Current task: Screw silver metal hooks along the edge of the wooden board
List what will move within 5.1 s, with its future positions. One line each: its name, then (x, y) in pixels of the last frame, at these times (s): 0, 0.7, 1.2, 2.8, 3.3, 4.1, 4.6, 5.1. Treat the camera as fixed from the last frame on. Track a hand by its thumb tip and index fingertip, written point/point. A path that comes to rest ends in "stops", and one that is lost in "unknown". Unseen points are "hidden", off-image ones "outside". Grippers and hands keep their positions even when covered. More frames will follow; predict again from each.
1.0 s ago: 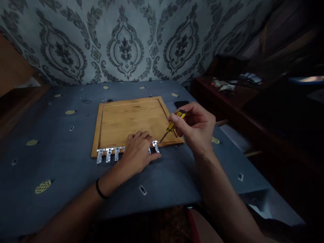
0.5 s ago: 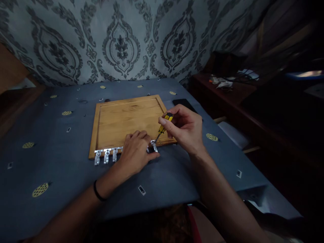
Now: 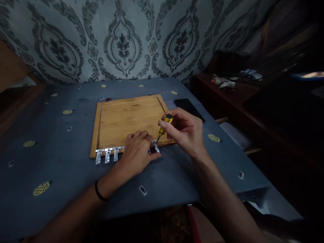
yellow and black screwdriver: (164, 128) (166, 128) (169, 126) (167, 126) (168, 127) (168, 127) (171, 127) (174, 125)
left hand: (159, 154)/(151, 145) (161, 158)/(152, 146) (138, 141)/(137, 141) (62, 128)/(69, 124) (90, 115)/(86, 112) (89, 116)/(85, 112) (85, 111)/(86, 112) (158, 138)/(156, 144)
right hand: (155, 123)/(163, 122) (162, 124)/(163, 124) (165, 127)/(163, 124) (161, 119)/(167, 118) (163, 119)/(166, 121) (163, 120)/(166, 122) (164, 120)/(168, 122) (166, 122)/(168, 123)

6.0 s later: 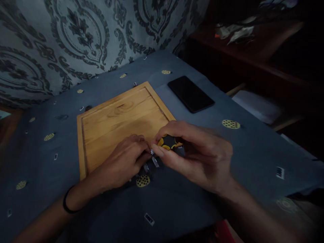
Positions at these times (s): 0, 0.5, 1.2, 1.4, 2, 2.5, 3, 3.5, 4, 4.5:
yellow and black screwdriver: (166, 143) (166, 144) (166, 143) (164, 143) (162, 148) (158, 155) (157, 156) (160, 154) (156, 155) (149, 159)
left hand: (150, 151)/(151, 158) (153, 149)/(150, 157) (154, 165)/(147, 155) (160, 170)/(149, 152) stops
right hand: (151, 146)/(154, 146) (148, 145)/(154, 146) (149, 144)/(154, 146) (149, 142)/(154, 145) (150, 141)/(154, 140) (147, 144)/(159, 138) (148, 144)/(160, 139) (153, 141)/(163, 138) (144, 147)/(157, 138) (144, 150)/(154, 138)

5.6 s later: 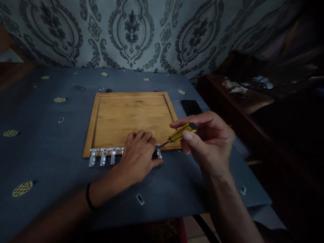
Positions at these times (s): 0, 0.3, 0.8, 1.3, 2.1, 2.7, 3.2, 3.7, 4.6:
yellow and black screwdriver: (179, 135) (170, 132) (185, 134) (183, 133) (180, 135) (176, 134) (176, 135) (189, 134) (177, 134)
right hand: (179, 132)/(184, 126) (169, 128)/(163, 117) (196, 123)/(193, 118) (189, 122)/(187, 120) (189, 128)/(181, 118) (183, 130)/(177, 118) (180, 132)/(175, 119) (195, 128)/(198, 126) (181, 130)/(175, 120)

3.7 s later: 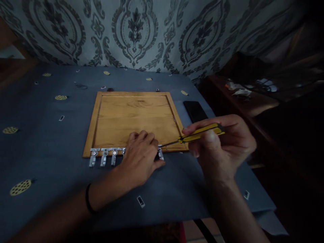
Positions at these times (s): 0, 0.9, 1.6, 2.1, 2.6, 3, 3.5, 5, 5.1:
yellow and black screwdriver: (195, 136) (182, 136) (194, 135) (185, 136) (183, 137) (202, 136) (186, 137) stops
right hand: (201, 130)/(204, 127) (186, 132)/(180, 121) (200, 126)/(199, 128) (182, 129)/(191, 128) (181, 134)/(182, 130) (213, 125)/(213, 128) (185, 131)/(195, 130) (183, 134)/(190, 131) (183, 133)/(190, 131)

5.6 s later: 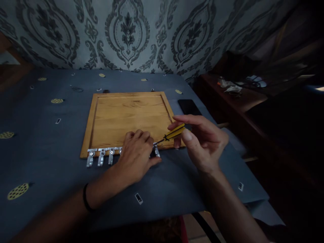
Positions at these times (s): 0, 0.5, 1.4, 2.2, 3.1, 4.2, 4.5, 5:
yellow and black screwdriver: (173, 134) (186, 133) (177, 135) (171, 134) (175, 132) (173, 135) (173, 134) (177, 131)
right hand: (178, 130)/(172, 119) (193, 126)/(196, 122) (180, 131)/(180, 124) (184, 135)/(175, 117) (183, 128)/(183, 119) (171, 132)/(178, 126) (172, 130)/(183, 128) (181, 124)/(190, 125)

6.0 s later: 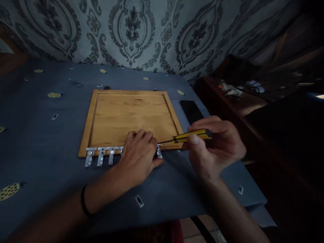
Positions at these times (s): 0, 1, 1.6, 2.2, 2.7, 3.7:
yellow and black screwdriver: (186, 137) (182, 135) (188, 136) (186, 135) (180, 136) (178, 134)
right hand: (191, 131)/(197, 134) (182, 127)/(187, 129) (192, 130)/(200, 134) (188, 129)/(192, 132) (183, 135)/(177, 127) (178, 132)/(173, 123)

